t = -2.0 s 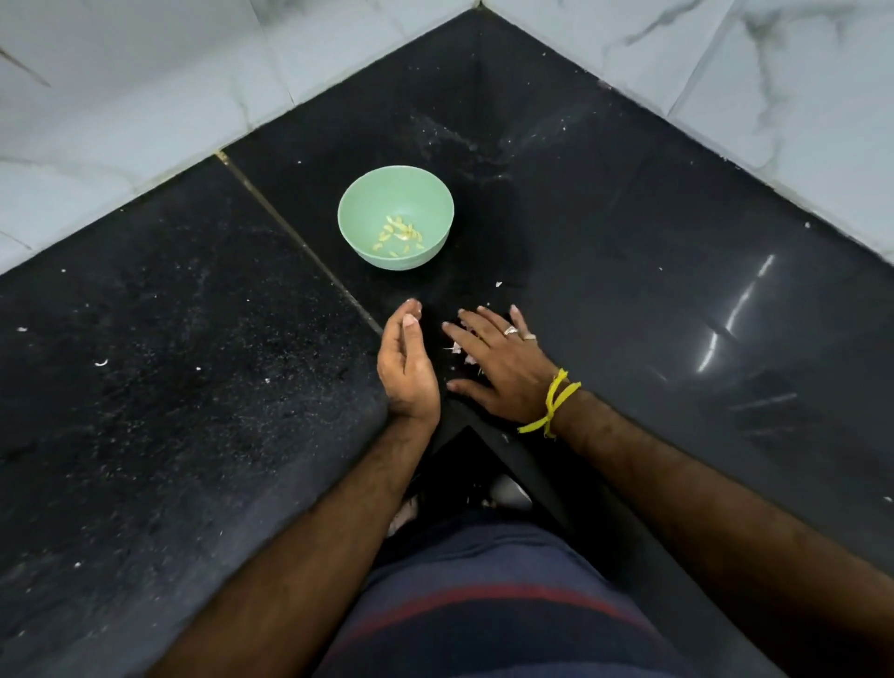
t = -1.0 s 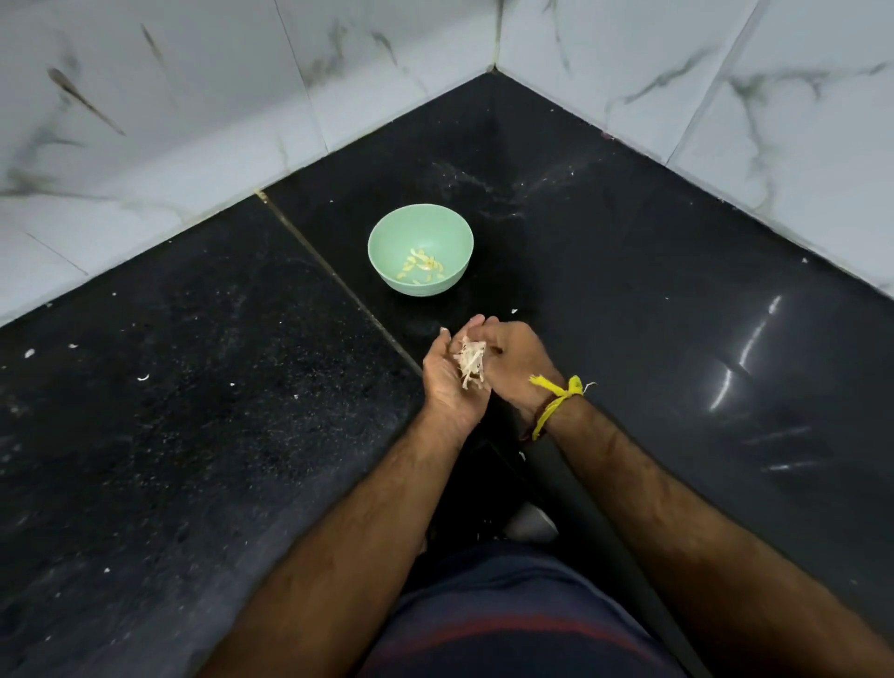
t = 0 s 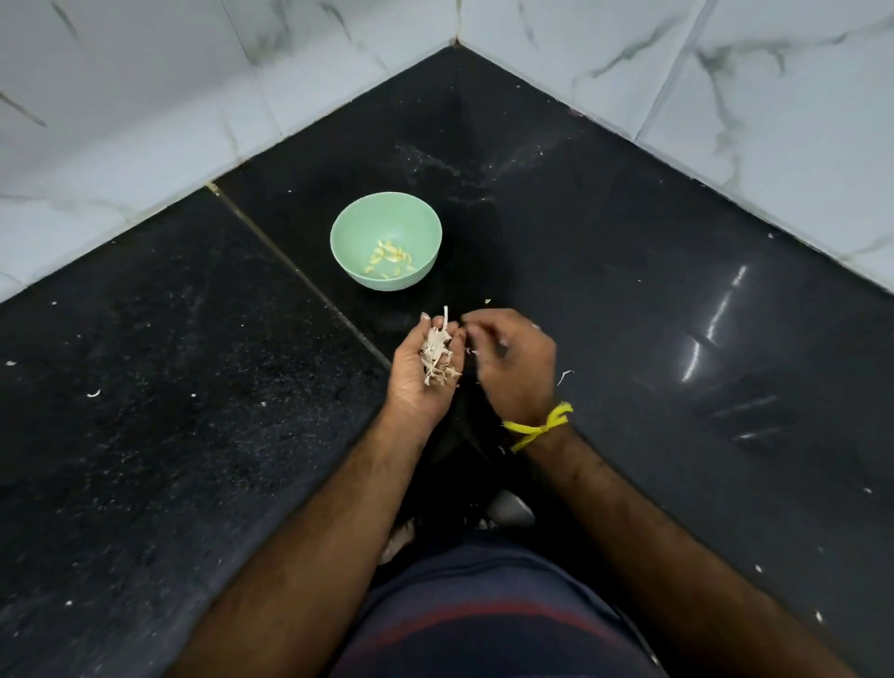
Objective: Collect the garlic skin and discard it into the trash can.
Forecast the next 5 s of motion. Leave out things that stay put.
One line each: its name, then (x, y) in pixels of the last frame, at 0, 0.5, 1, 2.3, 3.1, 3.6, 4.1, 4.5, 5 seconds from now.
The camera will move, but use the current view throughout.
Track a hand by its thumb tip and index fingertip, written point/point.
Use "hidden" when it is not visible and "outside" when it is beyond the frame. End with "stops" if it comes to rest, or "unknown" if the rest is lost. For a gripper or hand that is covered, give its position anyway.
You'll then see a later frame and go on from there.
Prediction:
bunch of garlic skins: (437, 355) (400, 350) (402, 354) (404, 358) (447, 350) (469, 346) (465, 350) (457, 349) (436, 349)
left hand: (433, 318)/(450, 321) (394, 321)/(409, 317) (398, 323)/(413, 319) (389, 324)/(414, 322) (432, 316)/(458, 317) (458, 317)/(485, 317) (459, 317)/(483, 317) (459, 310)/(467, 317) (444, 316)/(449, 303)
right hand: (479, 329)/(470, 320) (458, 352)/(487, 322) (478, 391)/(486, 342) (450, 351)/(478, 322) (532, 414)/(529, 410) (480, 335)/(457, 331) (465, 326)/(459, 322) (480, 317)/(470, 302) (475, 292)/(462, 275)

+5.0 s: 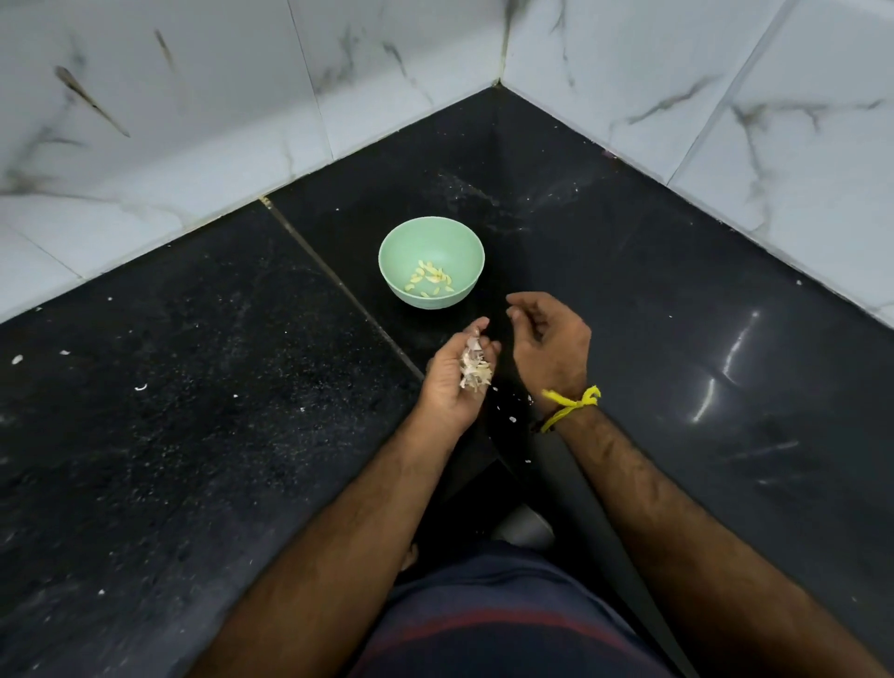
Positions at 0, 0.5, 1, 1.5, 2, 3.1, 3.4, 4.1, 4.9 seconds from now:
bunch of garlic skins: (475, 368) (422, 370) (439, 387) (438, 383) (425, 385) (404, 377) (423, 381) (426, 392) (426, 400)
left hand: (485, 337)/(491, 325) (424, 337)/(428, 333) (441, 348)/(446, 349) (438, 346)/(442, 344) (425, 347)/(433, 347) (404, 338)/(408, 338) (424, 343)/(428, 342) (426, 350)/(432, 351) (429, 359)/(436, 360)
right hand: (519, 316)/(507, 299) (477, 401)/(472, 380) (514, 403)/(547, 377) (502, 423)/(550, 399) (502, 376)/(535, 355) (491, 362)/(499, 335) (467, 432)/(462, 395) (531, 406)/(562, 388) (506, 466)/(490, 438)

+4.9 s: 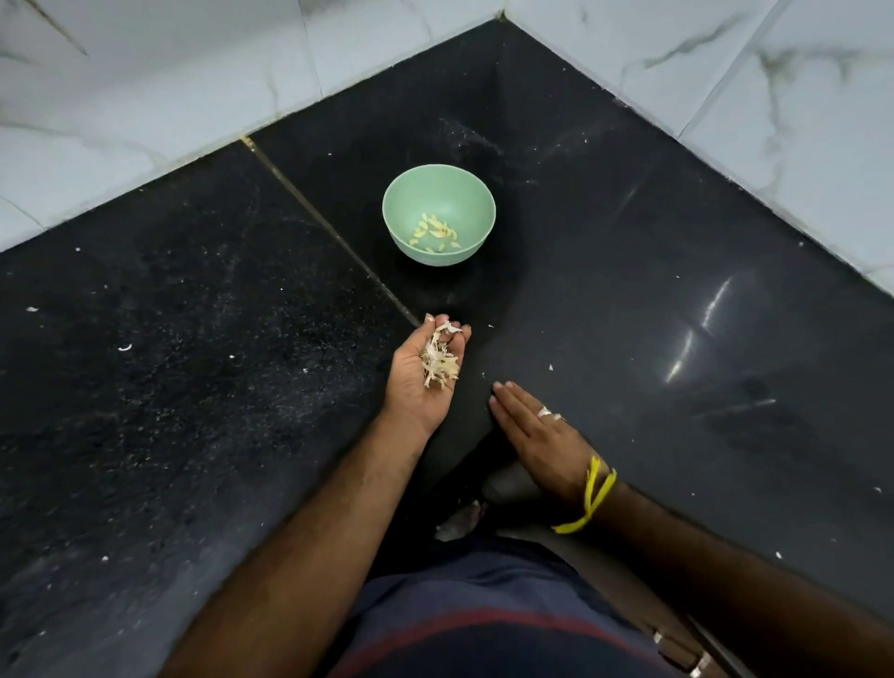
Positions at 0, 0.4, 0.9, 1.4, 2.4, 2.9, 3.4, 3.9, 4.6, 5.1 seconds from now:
bunch of garlic skins: (439, 361) (460, 368) (442, 384) (361, 516) (363, 609) (363, 609) (363, 609) (363, 609) (363, 609) hidden
left hand: (440, 319)/(448, 320) (453, 334)/(462, 338) (471, 373)/(502, 376) (359, 551)/(416, 576) unknown
right hand: (518, 426)/(500, 398) (527, 419)/(523, 417) (472, 406)/(461, 408) (379, 597)/(359, 600) (336, 674)/(314, 661) outside/(301, 677) outside outside (471, 478)/(506, 515) (535, 309)/(539, 315)

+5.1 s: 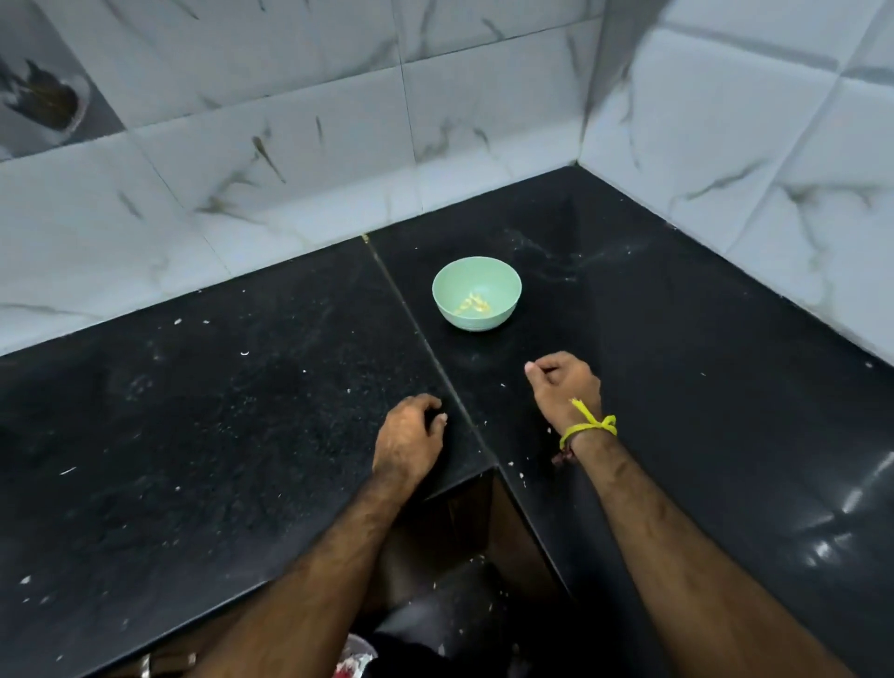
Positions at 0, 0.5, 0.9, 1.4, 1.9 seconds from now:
green bowl with garlic cloves: (476, 294) (476, 292) (512, 334) (523, 336) (523, 337)
left hand: (442, 412)/(438, 401) (414, 329)/(414, 329) (450, 313)/(457, 316) (459, 324)/(469, 336) (461, 326)/(471, 336)
right hand: (526, 364)/(532, 371) (502, 301)/(507, 314) (553, 342)/(553, 350) (565, 333)/(561, 346) (565, 333)/(559, 346)

